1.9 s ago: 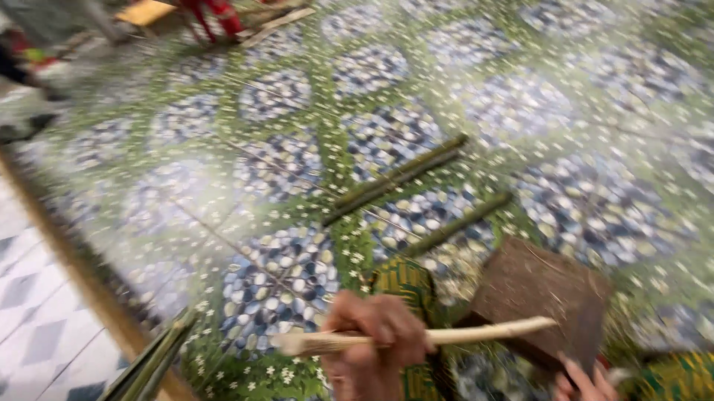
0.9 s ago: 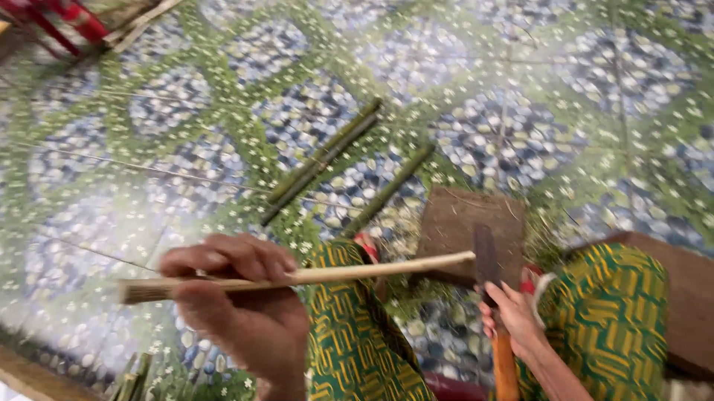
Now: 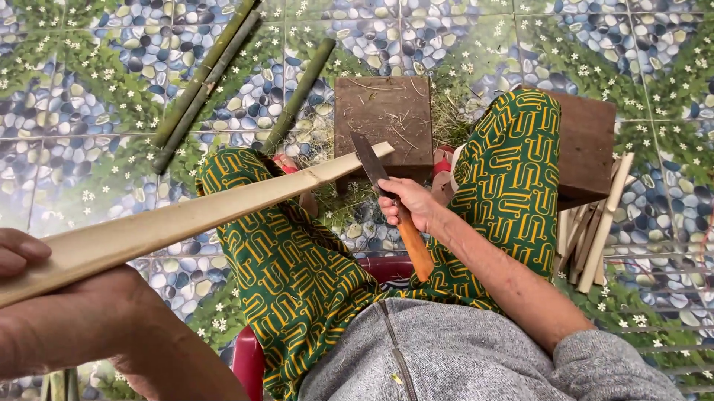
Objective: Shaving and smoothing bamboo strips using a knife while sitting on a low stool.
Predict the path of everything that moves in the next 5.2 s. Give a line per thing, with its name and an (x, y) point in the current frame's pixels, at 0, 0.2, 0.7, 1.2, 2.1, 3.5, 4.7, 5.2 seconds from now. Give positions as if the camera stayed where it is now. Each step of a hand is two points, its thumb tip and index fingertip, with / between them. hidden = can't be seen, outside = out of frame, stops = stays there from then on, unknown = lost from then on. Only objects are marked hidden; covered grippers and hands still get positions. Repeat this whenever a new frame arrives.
long split bamboo strip: (223, 207) (224, 205) (141, 254) (137, 303) (99, 247) (227, 205) hidden hidden
knife with orange wooden handle: (393, 200) (378, 205) (353, 222) (379, 185) (377, 207) (377, 217) (404, 204) (407, 200)
left hand: outside/(11, 278) outside/(7, 279) outside outside outside outside unknown
right hand: (376, 183)/(382, 188) (364, 185)/(366, 194) (339, 203)/(347, 221) (376, 177)/(357, 179) (364, 182)/(360, 194) (361, 193)/(365, 208) (393, 180)/(396, 189) (401, 178)/(404, 186)

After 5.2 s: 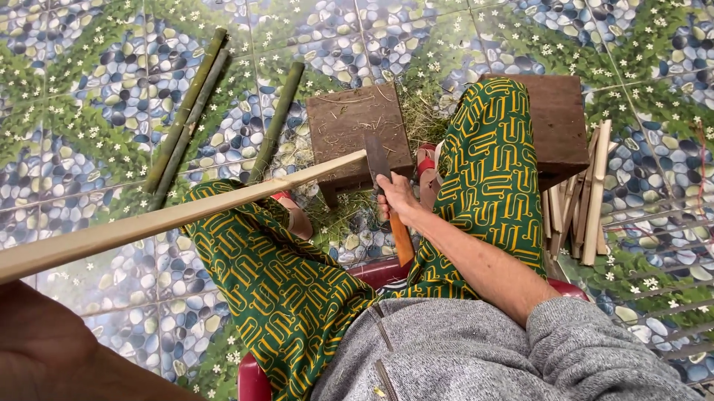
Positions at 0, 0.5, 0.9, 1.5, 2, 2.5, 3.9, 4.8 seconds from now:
long split bamboo strip: hidden (210, 223) (215, 223) (198, 232) (158, 254) (113, 275) (179, 210) (185, 209)
knife with orange wooden handle: (388, 198) (383, 199) (350, 214) (342, 222) (299, 248) (301, 244) (370, 200) (378, 191)
right hand: (378, 178)/(383, 185) (370, 179)/(375, 185) (330, 193)/(337, 212) (320, 202)/(326, 219) (279, 233)/(288, 255) (279, 225)/(280, 244) (356, 177)/(354, 190) (367, 170)/(365, 182)

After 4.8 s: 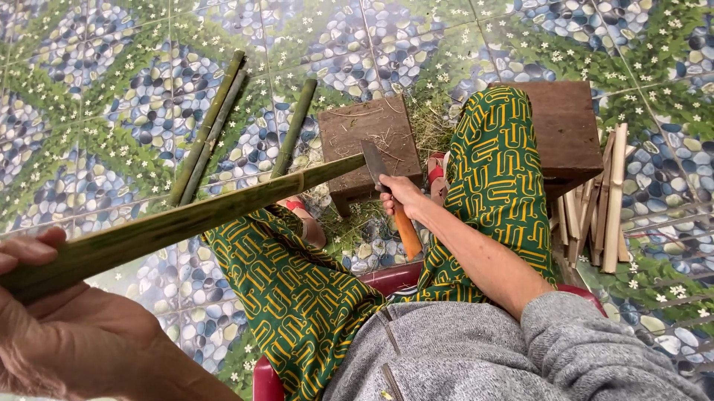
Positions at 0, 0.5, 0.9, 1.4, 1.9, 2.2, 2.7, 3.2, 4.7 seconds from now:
knife with orange wooden handle: (390, 197) (389, 198) (385, 199) (377, 204) (382, 197) (382, 197) (382, 201) (366, 207) (366, 198)
left hand: outside/(20, 271) outside/(11, 266) outside/(10, 270) outside/(8, 277) (10, 260)/(22, 229) (55, 277)/(13, 234) (13, 269)/(8, 239) (13, 259)/(20, 232) (25, 265)/(35, 256)
right hand: (379, 177)/(377, 189) (372, 179)/(375, 192) (367, 182)/(372, 196) (359, 189)/(365, 204) (368, 177)/(367, 190) (367, 178)/(368, 191) (367, 181)/(367, 194) (352, 188)/(354, 204) (353, 182)/(355, 193)

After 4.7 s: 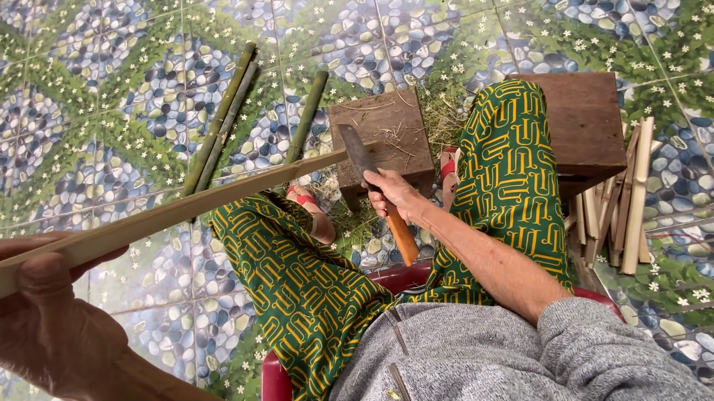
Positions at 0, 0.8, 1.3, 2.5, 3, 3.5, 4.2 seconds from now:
long split bamboo strip: (212, 198) (236, 250) (226, 236) (221, 227) (215, 211) (209, 211) (207, 215)
knife with orange wooden handle: (377, 192) (380, 166) (389, 159) (395, 155) (381, 186) (383, 188) (367, 195)
left hand: (37, 256)/(49, 246) (186, 335)/(175, 302) (142, 317)/(128, 288) (137, 298)/(124, 275) (86, 271)/(80, 258) (73, 265)/(60, 260) (96, 265)/(77, 263)
right hand: (364, 174)/(365, 186) (360, 164)/(355, 156) (372, 152)/(376, 154) (380, 148)/(376, 150) (369, 167)/(370, 175) (370, 168)/(371, 177) (353, 174)/(354, 189)

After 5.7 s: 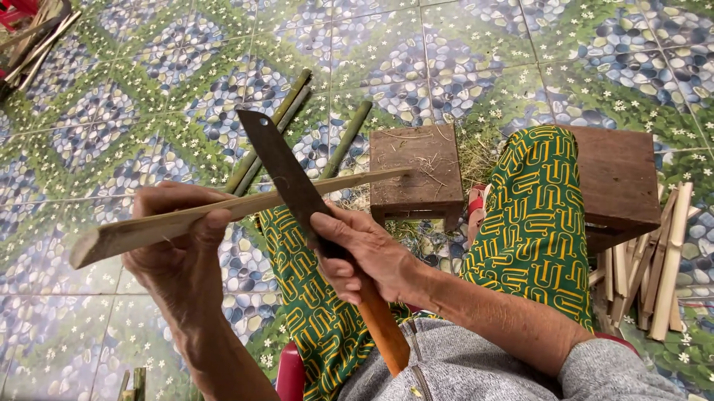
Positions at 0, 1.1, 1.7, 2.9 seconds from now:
long split bamboo strip: (257, 203) (341, 157) (258, 154) (272, 229)
knife with orange wooden handle: (329, 239) (358, 78) (417, 184) hidden
left hand: (222, 207)/(215, 206) (356, 195)/(322, 138) (301, 159)/(298, 153) (303, 216)/(291, 220)
right hand: (317, 223)/(315, 247) (321, 90)/(318, 42) (407, 162)/(401, 171) (406, 228)/(398, 216)

